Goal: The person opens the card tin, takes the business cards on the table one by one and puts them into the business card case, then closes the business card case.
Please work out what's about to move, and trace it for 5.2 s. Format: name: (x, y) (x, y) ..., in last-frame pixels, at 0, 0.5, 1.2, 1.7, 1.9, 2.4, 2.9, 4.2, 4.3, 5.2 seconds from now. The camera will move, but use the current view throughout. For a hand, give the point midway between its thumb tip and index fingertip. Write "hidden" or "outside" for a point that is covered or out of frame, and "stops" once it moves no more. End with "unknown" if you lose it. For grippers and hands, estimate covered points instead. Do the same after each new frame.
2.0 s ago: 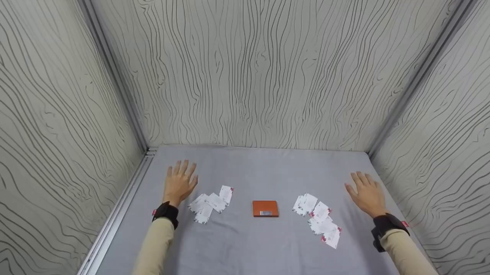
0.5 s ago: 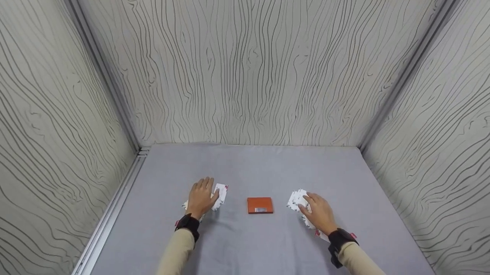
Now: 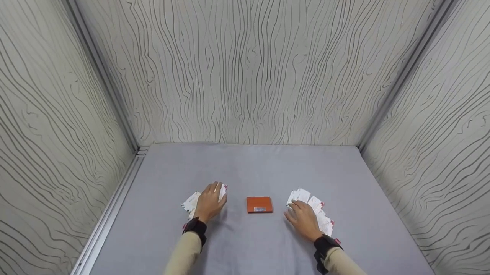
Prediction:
left hand: (229, 195) (239, 202) (251, 210) (255, 214) (255, 214) (258, 213) (257, 214) (256, 203) stops
right hand: (293, 215) (282, 217) (278, 219) stops

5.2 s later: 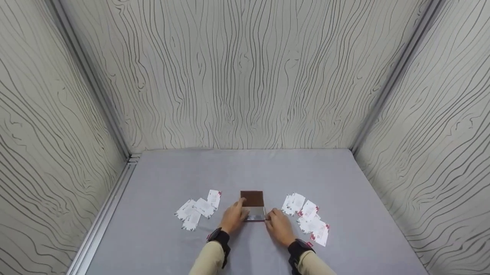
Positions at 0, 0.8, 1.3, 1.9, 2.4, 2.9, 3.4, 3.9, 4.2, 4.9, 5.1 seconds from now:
white business card with red corners: (309, 209) (309, 209) (309, 209) (309, 209) (308, 208) (307, 207) (307, 209) (308, 215) (309, 215) (310, 218) (310, 221)
left hand: (253, 211) (250, 221) stops
right hand: (273, 227) (273, 226) (273, 226) (277, 224) (303, 216) (314, 217) (315, 219) (316, 222) (316, 222) (318, 217) (318, 218)

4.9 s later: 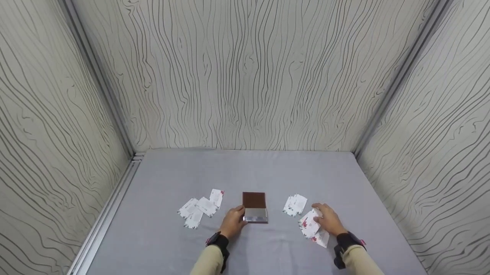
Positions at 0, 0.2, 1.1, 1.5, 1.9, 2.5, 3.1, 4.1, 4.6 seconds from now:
white business card with red corners: (312, 219) (312, 222) (309, 228) (299, 226) (288, 221) (275, 214) (262, 210) (255, 210) (255, 211)
right hand: (319, 218) (320, 220) (318, 223) (310, 221) (302, 219) (290, 215) (276, 212) (269, 212) (269, 212)

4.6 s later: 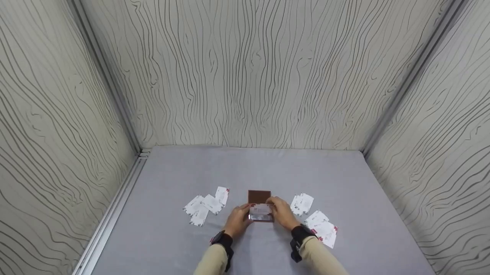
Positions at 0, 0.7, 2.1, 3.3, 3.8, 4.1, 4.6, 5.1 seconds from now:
right hand: (275, 211) (273, 215) (274, 215) (314, 222) (321, 227) (324, 231) stops

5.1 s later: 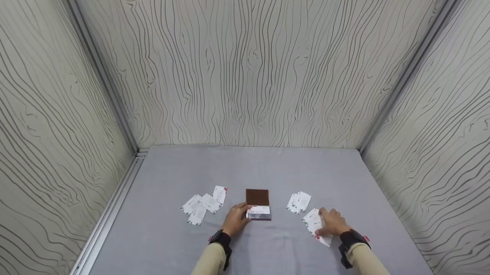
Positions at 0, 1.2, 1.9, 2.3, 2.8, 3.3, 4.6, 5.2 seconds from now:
white business card with green marks: (315, 222) (317, 225) (319, 219) (315, 215) (309, 213) (299, 213) (282, 205) (271, 203)
right hand: (324, 231) (327, 230) (325, 216) (321, 212) (313, 210) (306, 207) (290, 206) (279, 206)

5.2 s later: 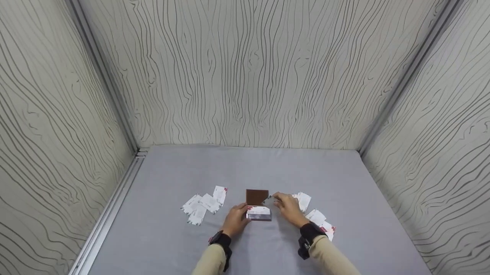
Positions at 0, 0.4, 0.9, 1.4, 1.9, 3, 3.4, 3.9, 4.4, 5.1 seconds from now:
white business card with green marks: (271, 204) (266, 203) (262, 203) (258, 207) (257, 209) (256, 210) (255, 210) (255, 210) (255, 210) (259, 210)
right hand: (279, 207) (273, 206) (271, 207) (266, 210) (266, 211) (265, 217) (265, 217) (264, 218) (266, 221) (281, 220)

